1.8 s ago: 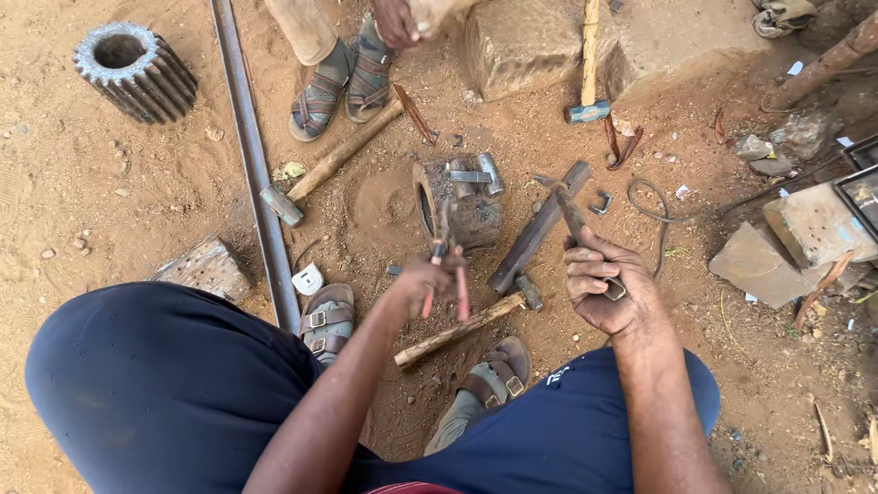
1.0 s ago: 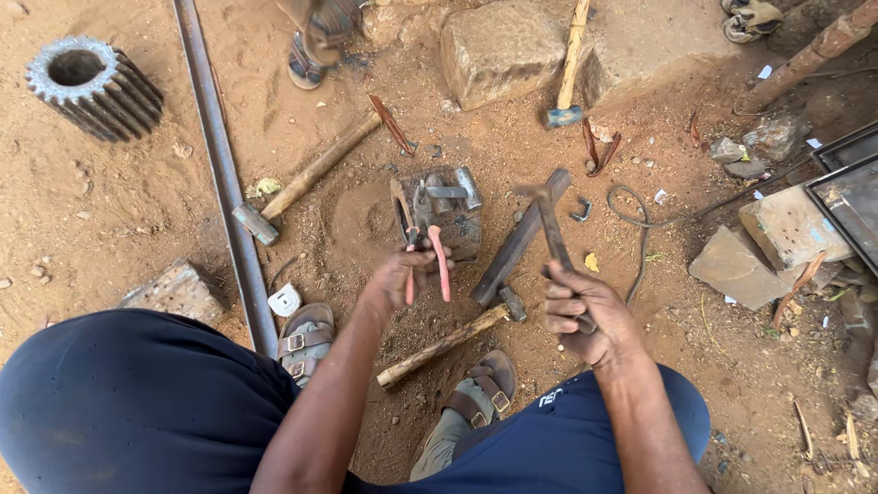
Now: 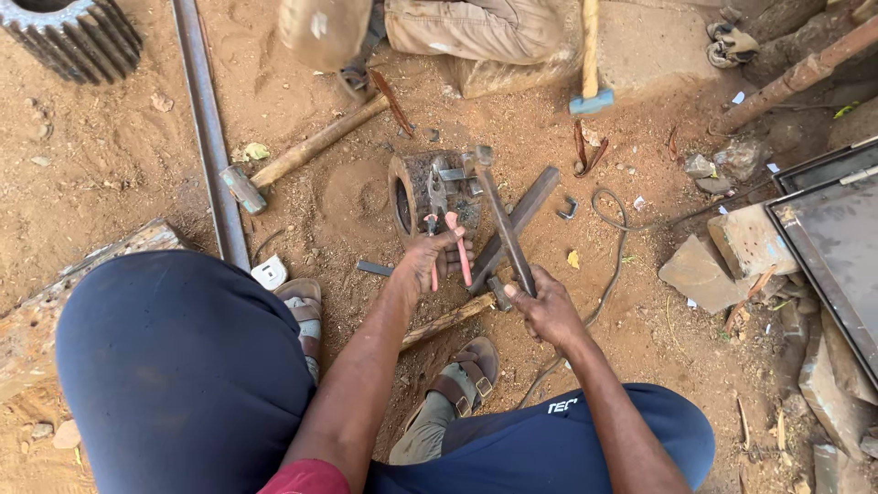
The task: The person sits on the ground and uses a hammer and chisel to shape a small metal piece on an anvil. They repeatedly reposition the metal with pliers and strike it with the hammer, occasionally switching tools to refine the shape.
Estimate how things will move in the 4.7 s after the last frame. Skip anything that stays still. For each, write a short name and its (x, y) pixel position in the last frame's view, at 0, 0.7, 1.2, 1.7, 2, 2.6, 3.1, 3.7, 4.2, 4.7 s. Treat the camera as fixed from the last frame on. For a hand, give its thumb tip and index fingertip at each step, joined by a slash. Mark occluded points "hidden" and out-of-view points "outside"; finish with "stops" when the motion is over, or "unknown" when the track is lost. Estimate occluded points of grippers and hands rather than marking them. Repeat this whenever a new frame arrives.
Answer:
pink-handled pliers: (443, 226) (461, 255) (474, 279) (480, 286) (483, 294) (471, 279) (479, 281) (474, 267) (475, 264) (473, 256)
chisel with long steel handle: (503, 224) (513, 254) (525, 279) (531, 286) (541, 299) (520, 281) (524, 284) (522, 266) (533, 257) (516, 256)
small bent metal strip: (453, 174) (470, 212) (484, 243) (490, 249) (498, 259) (483, 243) (490, 245) (485, 230) (488, 226) (483, 217)
left hand: (461, 231)/(464, 234) (479, 259)/(479, 263) (495, 283)/(494, 286) (499, 290)/(499, 291) (500, 301)/(502, 302) (489, 284)/(489, 285) (495, 285)/(496, 285) (490, 273)/(491, 273) (492, 270)/(489, 271) (484, 263)/(484, 264)
right hand: (507, 292)/(515, 271) (522, 315)/(531, 310) (533, 338)/(544, 334) (540, 346)/(551, 336) (544, 352)/(554, 348) (524, 336)/(533, 330) (529, 339)/(540, 335) (526, 319)/(538, 311) (529, 313)/(540, 313) (519, 310)/(534, 303)

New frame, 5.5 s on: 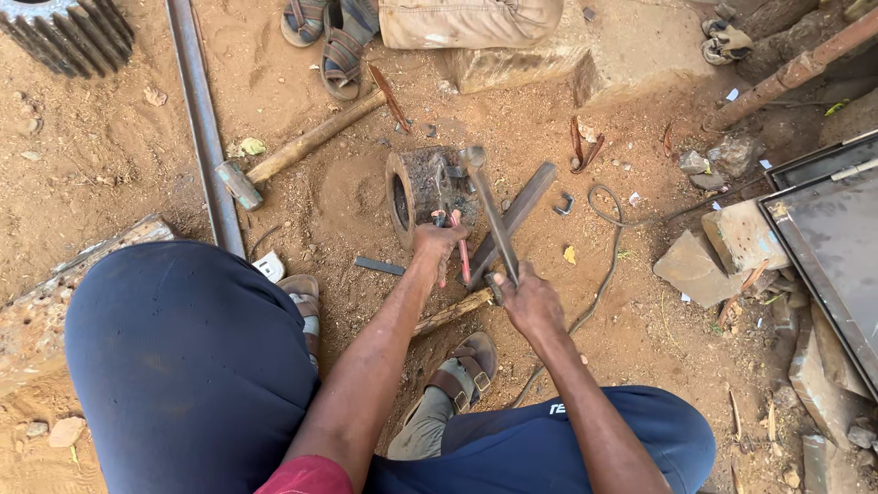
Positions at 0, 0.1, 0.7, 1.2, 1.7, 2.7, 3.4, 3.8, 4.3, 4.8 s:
pink-handled pliers: (449, 222) (449, 223) (454, 223) (462, 231) (452, 227) (457, 222) (458, 205) (460, 199) (462, 203) (462, 196)
chisel with long steel handle: (494, 220) (496, 220) (505, 222) (509, 227) (504, 224) (511, 224) (505, 203) (513, 192) (509, 204) (510, 205)
small bent metal strip: (457, 172) (457, 171) (465, 172) (471, 179) (465, 177) (472, 172) (469, 158) (476, 148) (474, 153) (478, 146)
left hand: (465, 229)/(462, 230) (467, 229)/(463, 230) (477, 231)/(468, 237) (483, 240)/(473, 243) (471, 239)/(465, 244) (478, 231)/(467, 238) (477, 217)/(467, 219) (477, 214)/(463, 221) (479, 217)/(468, 220) (481, 205)/(474, 214)
right hand: (501, 278)/(519, 269) (499, 281)/(519, 271) (511, 282)/(529, 278) (515, 289)/(535, 281) (508, 286)/(526, 283) (521, 285)/(532, 281) (515, 261)/(533, 258) (520, 251)/(538, 245) (519, 263)/(536, 260) (529, 271)/(544, 266)

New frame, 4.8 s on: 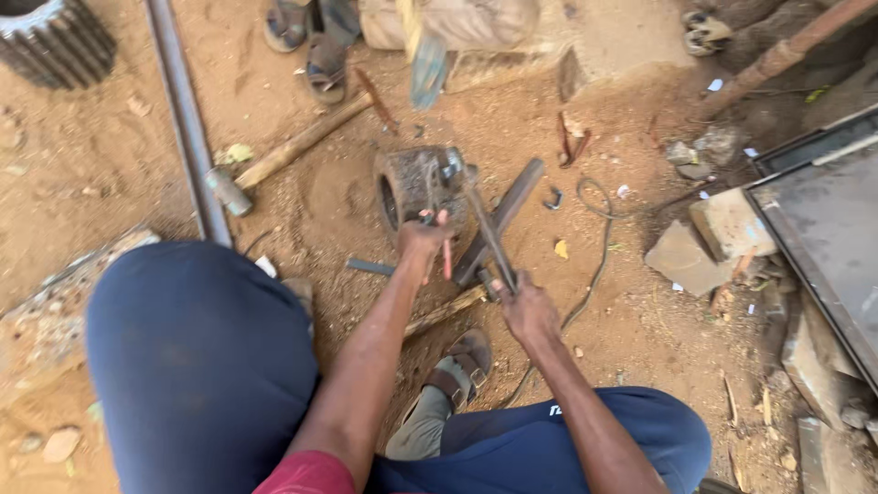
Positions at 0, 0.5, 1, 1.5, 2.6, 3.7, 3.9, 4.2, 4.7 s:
pink-handled pliers: (435, 220) (433, 212) (432, 204) (461, 202) (381, 369) (378, 389) stops
chisel with long steel handle: (484, 224) (482, 205) (488, 195) (501, 284) (468, 362) stops
small bent metal strip: (449, 170) (443, 163) (446, 153) (494, 141) (510, 296) (463, 321) (454, 331) (469, 325) (457, 319)
left hand: (455, 227)/(449, 235) (451, 225)/(442, 227) (454, 217)/(437, 220) (473, 187)/(478, 209) (412, 368)/(403, 359) (458, 322)/(444, 309) (449, 313)/(437, 323) (459, 339)/(458, 299) (453, 342)/(461, 310)
right hand: (503, 289)/(519, 283) (498, 255)/(510, 245) (503, 251)/(515, 249) (504, 272)/(514, 275) (537, 299)/(513, 306) (482, 325)/(469, 311) (461, 328)/(457, 308) (491, 315)/(466, 313) (456, 320)/(451, 319)

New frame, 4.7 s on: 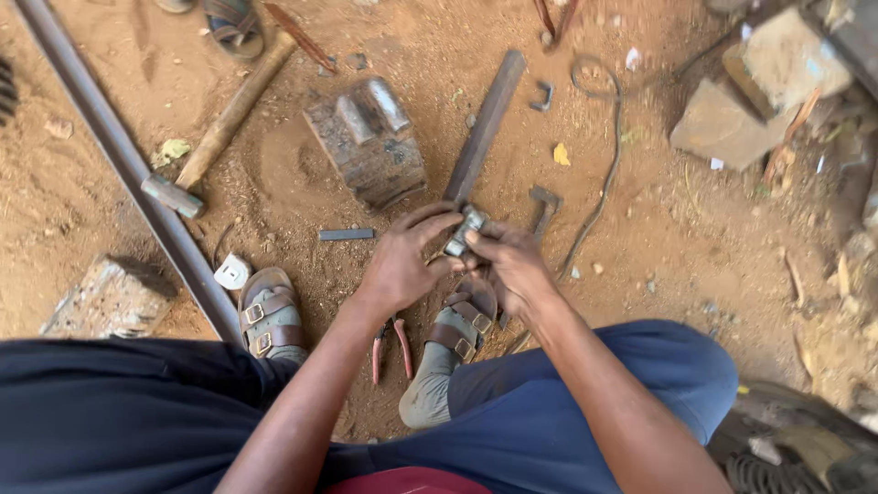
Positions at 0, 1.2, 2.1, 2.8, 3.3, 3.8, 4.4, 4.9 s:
wooden-handled ball-peen hammer: (317, 143) (317, 143) (317, 143) (317, 143) (290, 343) (349, 340) (333, 282) (343, 309)
small bent metal strip: (465, 231) (426, 237) (431, 244) (428, 231) (369, 169) (363, 177) (361, 191) (358, 216)
left hand: (465, 267)/(465, 214) (416, 240)/(425, 233) (428, 243)/(433, 232) (433, 234)/(431, 211) (359, 168)/(346, 152) (322, 167)/(344, 161) (354, 202)/(344, 183) (348, 215)/(347, 197)
right hand: (466, 232)/(458, 233) (586, 178)/(588, 179) (589, 201)/(597, 198) (498, 250)/(506, 255) (394, 279)/(409, 299) (440, 261)/(465, 251) (425, 254)/(417, 212) (427, 266)/(426, 235)

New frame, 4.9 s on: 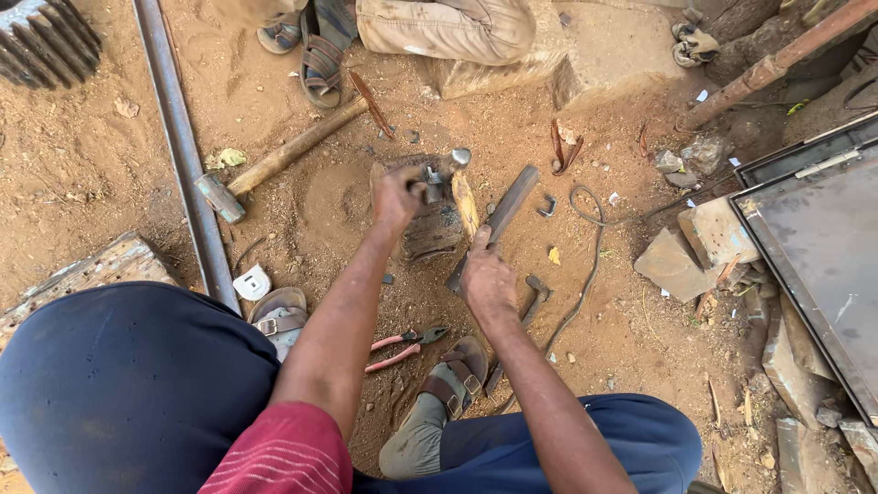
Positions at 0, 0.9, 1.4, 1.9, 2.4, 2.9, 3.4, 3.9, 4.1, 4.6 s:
wooden-handled ball-peen hammer: (469, 217) (465, 222) (459, 221) (458, 221) (455, 221) (449, 354) (381, 374) (416, 439) (404, 433) (382, 404)
small bent metal strip: (431, 180) (429, 183) (429, 183) (429, 183) (429, 183) (421, 183) (534, 211) (599, 291) (567, 259) (383, 191)
left hand: (427, 171)/(433, 153) (342, 277)/(351, 289) (340, 276)/(333, 285) (336, 275)/(335, 294) (337, 237)/(336, 219) (428, 173)/(426, 160) (508, 167)/(527, 199) (576, 249)/(604, 286) (539, 236)/(554, 255) (375, 186)/(393, 184)
right hand: (486, 251)/(492, 219) (482, 265)/(490, 232) (471, 261)/(482, 230) (469, 264)/(481, 228) (464, 248)/(470, 259) (431, 336)/(448, 315) (354, 371)/(340, 352) (362, 381)/(355, 345) (366, 390)/(356, 355) (358, 393)/(371, 356)

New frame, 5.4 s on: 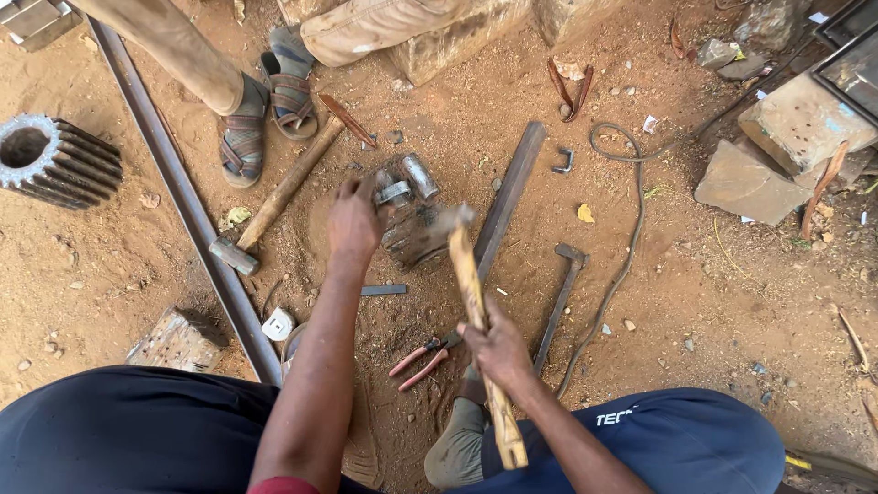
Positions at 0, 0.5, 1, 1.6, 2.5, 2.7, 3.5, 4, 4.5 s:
wooden-handled ball-peen hammer: (480, 322) (485, 264) (474, 248) (479, 245) (568, 205) (501, 229) (435, 228) (447, 235) (465, 304)
small bent metal strip: (392, 192) (391, 192) (392, 192) (390, 196) (395, 163) (393, 172) (381, 182) (384, 182) (408, 132)
left hand: (386, 197)/(378, 175) (384, 202)/(385, 198) (382, 198)/(387, 189) (382, 202)/(382, 196) (386, 163)/(391, 147) (387, 172)/(385, 153) (376, 174)/(374, 164) (369, 183)/(370, 164) (388, 158)/(402, 150)
right hand: (462, 327)/(477, 289) (469, 283)/(489, 244) (460, 259)/(467, 233) (461, 263)/(472, 239) (530, 233)/(549, 208) (477, 255)/(502, 201) (420, 251)/(438, 194) (420, 239)/(446, 191) (434, 267)/(455, 247)

